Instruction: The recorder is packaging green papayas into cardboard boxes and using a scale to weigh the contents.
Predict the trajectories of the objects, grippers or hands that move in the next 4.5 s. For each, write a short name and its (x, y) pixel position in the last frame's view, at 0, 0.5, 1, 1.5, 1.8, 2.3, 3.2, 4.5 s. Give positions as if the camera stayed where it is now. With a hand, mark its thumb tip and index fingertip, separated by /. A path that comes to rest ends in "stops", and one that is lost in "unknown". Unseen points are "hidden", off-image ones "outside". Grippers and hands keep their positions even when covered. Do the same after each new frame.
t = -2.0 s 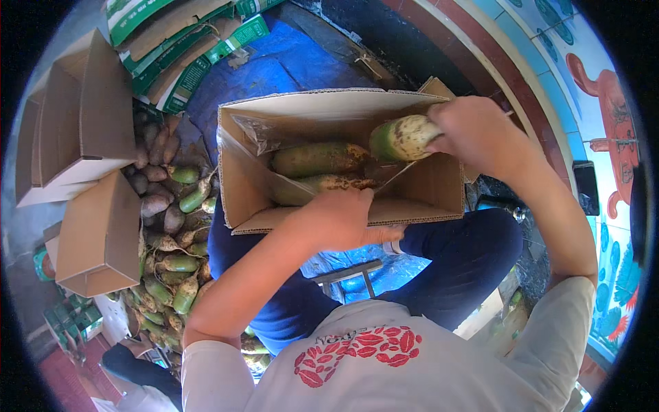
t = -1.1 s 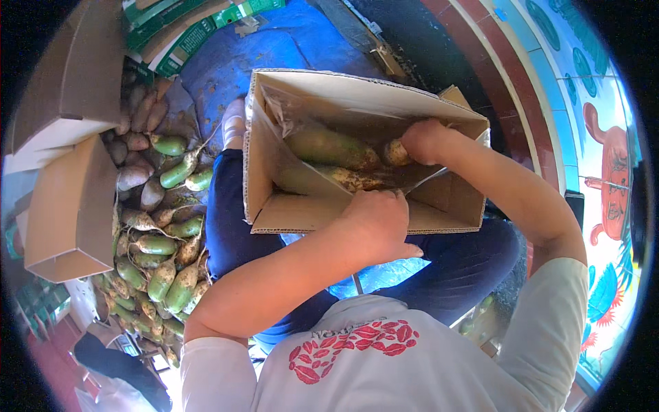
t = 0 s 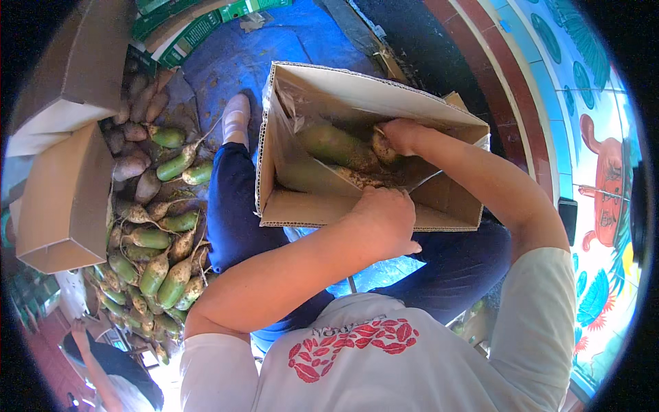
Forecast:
open cardboard box with plastic liner: (369, 150) (367, 151) (367, 150) (366, 151) (366, 151) (371, 151) (398, 110) (329, 238)
short green radish with pale speckled end: (386, 147) (391, 154) (397, 150) (398, 160) (388, 157) (388, 155) hidden hidden
left hand: (415, 246)/(398, 205) (415, 250)/(397, 207) (413, 251)/(398, 210) (412, 249)/(398, 210) (415, 247)/(402, 206) (418, 251)/(403, 225) (177, 258)/(167, 245) (79, 208)/(120, 169)
right hand: (390, 146)/(387, 131) (402, 148)/(400, 145) (420, 147)/(418, 147) (426, 164)/(420, 159) (411, 173)/(403, 162) (404, 175)/(402, 143) (449, 130)/(438, 117) (159, 207)/(79, 262)

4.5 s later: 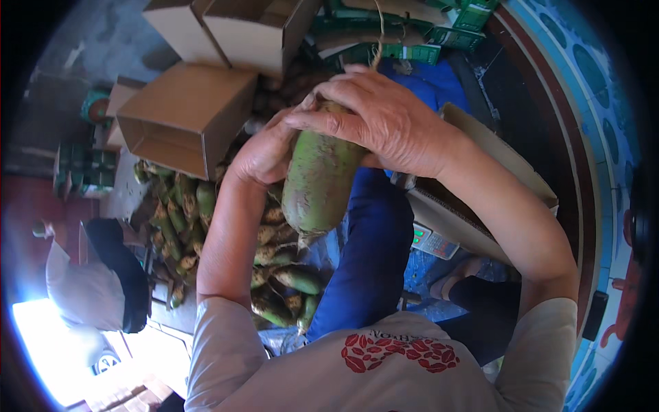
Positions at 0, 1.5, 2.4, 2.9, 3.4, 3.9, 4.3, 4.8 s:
green radish with long thin root: (321, 173) (500, 200) (441, 205) (433, 199) (428, 177) (440, 196) stops
left hand: (307, 95)/(337, 102) (477, 268)/(456, 237) (470, 271)/(462, 243) (465, 270)/(458, 242) (463, 267)/(456, 240) stops
right hand: (360, 140)/(298, 118) (509, 225)/(509, 199) (470, 237)/(470, 226) (453, 219)/(454, 218) (430, 192)/(428, 188) (480, 205)/(478, 196) (461, 228)/(465, 224) (460, 224)/(462, 221)

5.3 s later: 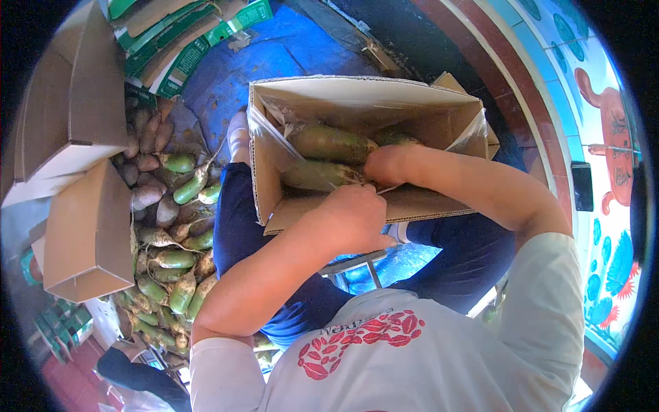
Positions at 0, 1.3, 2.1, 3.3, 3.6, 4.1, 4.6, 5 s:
open cardboard box with plastic liner: (366, 151) (368, 146) (379, 137) (377, 145) stops
large smooth green radish: hidden (253, 303) (275, 297) (150, 311) (183, 311) (338, 269) (413, 250) (469, 189)
left hand: (389, 244)/(370, 213) (240, 310)/(237, 310) (275, 302)/(269, 293) (147, 353)/(135, 334) (128, 342)/(133, 294) (224, 281)/(227, 235) (320, 224)/(326, 219) (371, 265)/(373, 254)
right hand: (383, 182)/(383, 178) (459, 213)/(445, 229) (476, 201)/(461, 212) (227, 335)/(187, 351) (266, 332)/(199, 294) (401, 302)/(383, 216) (456, 287)/(444, 221) (494, 241)/(495, 176)

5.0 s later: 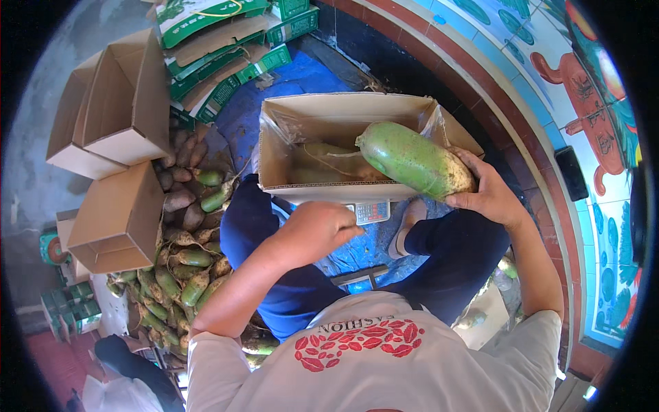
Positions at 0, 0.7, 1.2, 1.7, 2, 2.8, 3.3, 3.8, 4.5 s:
open cardboard box with plastic liner: (352, 146) (352, 149) (348, 155) (347, 160) (347, 161) (347, 159) (328, 150) (339, 165) (347, 152)
large smooth green radish: (414, 161) (393, 121) (346, 142) (334, 172) (329, 175) (310, 185) hidden hidden hidden
large muddy green radish: (267, 353) (267, 353) (267, 353) (267, 353) (267, 353) (267, 353) (267, 353) (267, 353) (304, 322)
left hand: (348, 235)/(351, 228) (360, 191)/(332, 193) (353, 218)/(332, 204) (354, 225)/(337, 205) (353, 227)/(337, 206) (350, 220)/(336, 197) (333, 195)/(321, 162) (256, 297)/(254, 295) (312, 316)/(304, 315)
right hand: (451, 205)/(448, 157) (431, 150)/(426, 105) (379, 161)/(366, 131) (366, 181)/(352, 157) (355, 188)/(345, 167) (323, 196)/(324, 177) (337, 167)/(331, 160) (413, 129)/(415, 118) (416, 144)/(420, 131)

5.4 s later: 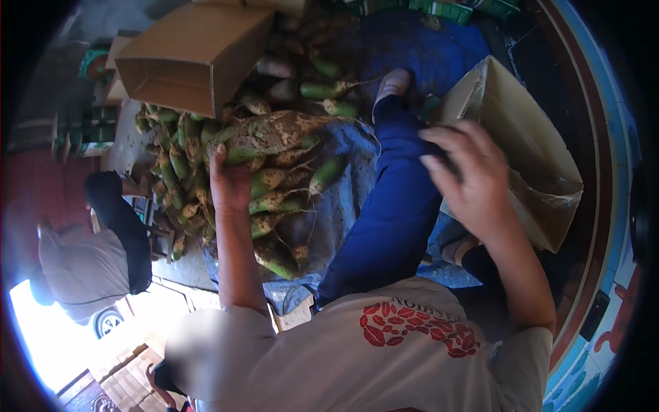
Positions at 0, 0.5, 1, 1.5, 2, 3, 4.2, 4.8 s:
open cardboard box with plastic liner: (510, 152) (510, 152) (510, 152) (510, 152) (510, 152) (498, 162) (504, 159) (507, 158)
large muddy green radish: (266, 136) (340, 112) (434, 86) (586, 137) (589, 183) (507, 159) (494, 142) (509, 150)
left hand: (221, 148)/(228, 134) (243, 94)/(278, 78) (311, 47)/(319, 40) (374, 37)/(369, 29) (526, 155)/(522, 127) (508, 238)/(503, 201) (515, 233)/(507, 200) (337, 70)/(337, 65)
right hand: (429, 160)/(436, 136) (386, 156)/(391, 87) (465, 131)/(447, 100) (599, 177)/(575, 159) (597, 217)/(582, 202) (513, 188)/(523, 167) (501, 158)/(503, 156) (589, 274)/(590, 270)

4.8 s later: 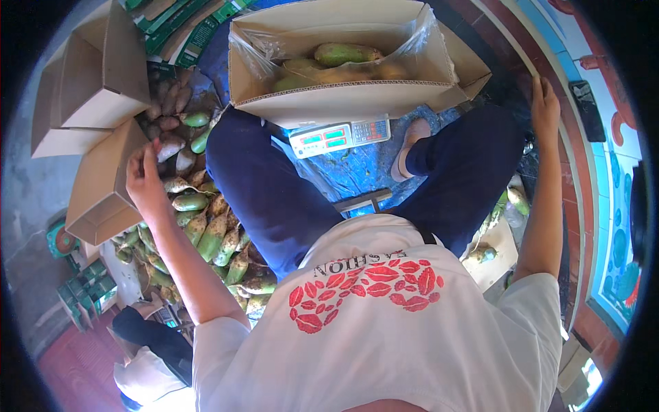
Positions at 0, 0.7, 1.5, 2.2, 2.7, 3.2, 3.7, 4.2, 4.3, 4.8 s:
large muddy green radish: (346, 54) (346, 54) (346, 54) hidden hidden (251, 16) (250, 211) (267, 249) stops
left hand: (148, 150)/(152, 143) (180, 206)/(186, 203) (207, 217)/(205, 216) (248, 238)/(246, 237) (272, 250)/(274, 250) (254, 213)/(224, 215) (271, 231)/(249, 229) (252, 247)/(233, 251) (228, 247)/(209, 258) (231, 247)/(212, 245)
right hand: (537, 77)/(537, 74) (519, 147)/(520, 146) (531, 69)/(534, 65) (346, 56)/(332, 51) (362, 39)/(347, 27) (296, 2)/outside (215, 206)/(187, 188) (233, 176)/(209, 166) (234, 172)/(210, 162) (250, 160)/(227, 151)

